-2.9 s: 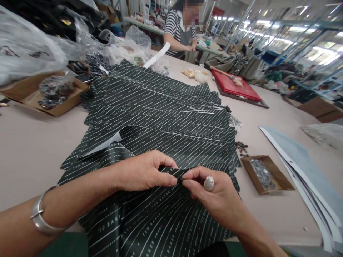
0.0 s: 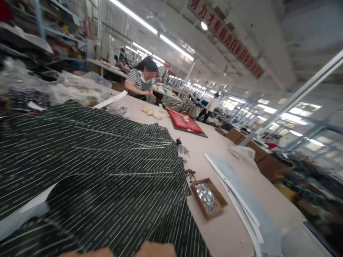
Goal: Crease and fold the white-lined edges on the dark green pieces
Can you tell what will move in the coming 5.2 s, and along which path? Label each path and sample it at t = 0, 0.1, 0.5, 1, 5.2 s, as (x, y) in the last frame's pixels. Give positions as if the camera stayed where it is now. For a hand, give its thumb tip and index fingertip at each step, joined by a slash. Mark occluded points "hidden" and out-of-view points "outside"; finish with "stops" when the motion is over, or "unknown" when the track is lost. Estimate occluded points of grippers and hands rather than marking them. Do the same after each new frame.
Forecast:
dark green striped fabric piece with white lining: hidden outside outside outside (120, 246)
white-wrapped hand tool: hidden outside outside outside (147, 190)

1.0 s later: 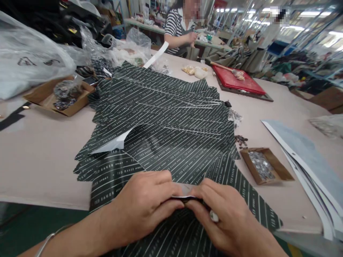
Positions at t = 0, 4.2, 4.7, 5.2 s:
dark green striped fabric piece with white lining: (174, 227) (178, 174) (164, 184) (171, 183)
white-wrapped hand tool: (214, 216) (195, 142) stops
left hand: (179, 197)/(179, 201) (172, 159)/(170, 160) (169, 155)/(169, 158) (166, 157)/(173, 152)

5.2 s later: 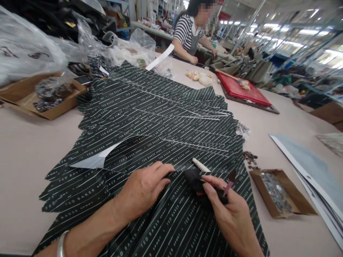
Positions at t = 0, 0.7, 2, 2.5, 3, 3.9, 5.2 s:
dark green striped fabric piece with white lining: (169, 218) (171, 215) (169, 227) (170, 223) (171, 225) stops
black snips with pink tag: (212, 189) (209, 193) (213, 204) (214, 215) (212, 216) (217, 221) (213, 219)
left hand: (165, 178)/(173, 172) (166, 172)/(170, 170) (167, 191)/(174, 177) (174, 188)/(169, 190) (174, 186)/(172, 189) (174, 183)/(170, 189) (176, 183)/(171, 190)
right hand: (206, 185)/(202, 179) (197, 189)/(197, 185) (198, 193)/(199, 198) (198, 199)/(199, 209) (195, 198)/(195, 206) (199, 204)/(199, 212) (195, 204)/(196, 211)

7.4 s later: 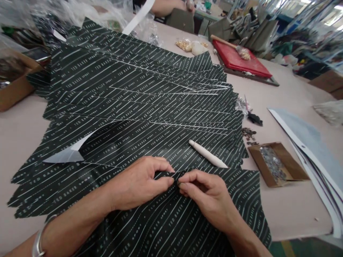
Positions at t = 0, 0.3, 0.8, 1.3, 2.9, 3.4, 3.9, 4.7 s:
dark green striped fabric piece with white lining: (163, 218) (164, 219) (167, 221) (176, 221) hidden hidden (192, 210) (169, 222)
small metal washer: hidden hidden hidden hidden hidden hidden (274, 168) (170, 176)
left hand: (173, 178)/(174, 185) (171, 178)/(173, 186) (174, 182)/(173, 187) (176, 182)/(174, 192) unknown
right hand: (181, 184)/(178, 186) (180, 184)/(177, 187) (184, 183)/(179, 171) (190, 187)/(184, 189) (265, 160)/(260, 164) (266, 163)/(263, 164) (281, 165)/(270, 156) (177, 182)/(169, 181)

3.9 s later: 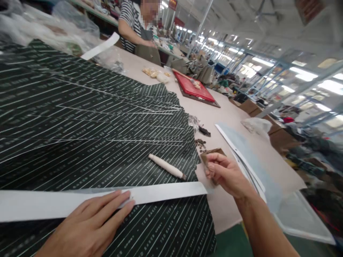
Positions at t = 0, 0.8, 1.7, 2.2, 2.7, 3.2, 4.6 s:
dark green striped fabric piece with white lining: (145, 225) (117, 246) (118, 250) (121, 251) (125, 247) (124, 249) (112, 248)
white-wrapped hand tool: (167, 167) (167, 167) (167, 167) (167, 167) (166, 165) (166, 187) (141, 199)
small metal washer: (207, 168) (125, 195) (127, 197) (129, 196) (127, 198) (128, 200) hidden
left hand: (110, 218)/(134, 205) (115, 226)/(130, 207) (115, 224)/(131, 204) (117, 224)/(131, 204) (118, 220)/(132, 204) (119, 219)/(132, 205) (114, 222)/(129, 206)
right hand: (208, 165)/(206, 160) (133, 199)/(124, 200) (132, 196)/(126, 199) (134, 193)/(128, 197) (163, 168)/(163, 161) (172, 163)/(170, 171) (134, 184)/(123, 195)

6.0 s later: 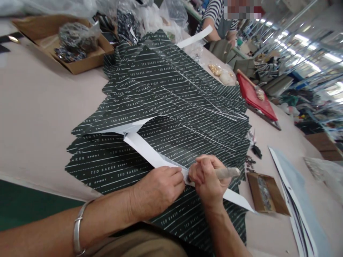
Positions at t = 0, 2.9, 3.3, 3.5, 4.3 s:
dark green striped fabric piece with white lining: (180, 211) (192, 88) stops
dark green striped fabric piece with white lining: (177, 143) (177, 143) (177, 143) (176, 154) (175, 170)
white-wrapped hand tool: (215, 174) (258, 160) (253, 161) (251, 160) (250, 162)
left hand: (183, 186)/(183, 186) (175, 125)/(176, 121) (169, 130)/(180, 122) (170, 130)/(181, 122) (173, 139)/(175, 140)
right hand: (212, 158)/(205, 162) (252, 167)/(258, 170) (251, 169)/(255, 171) stops

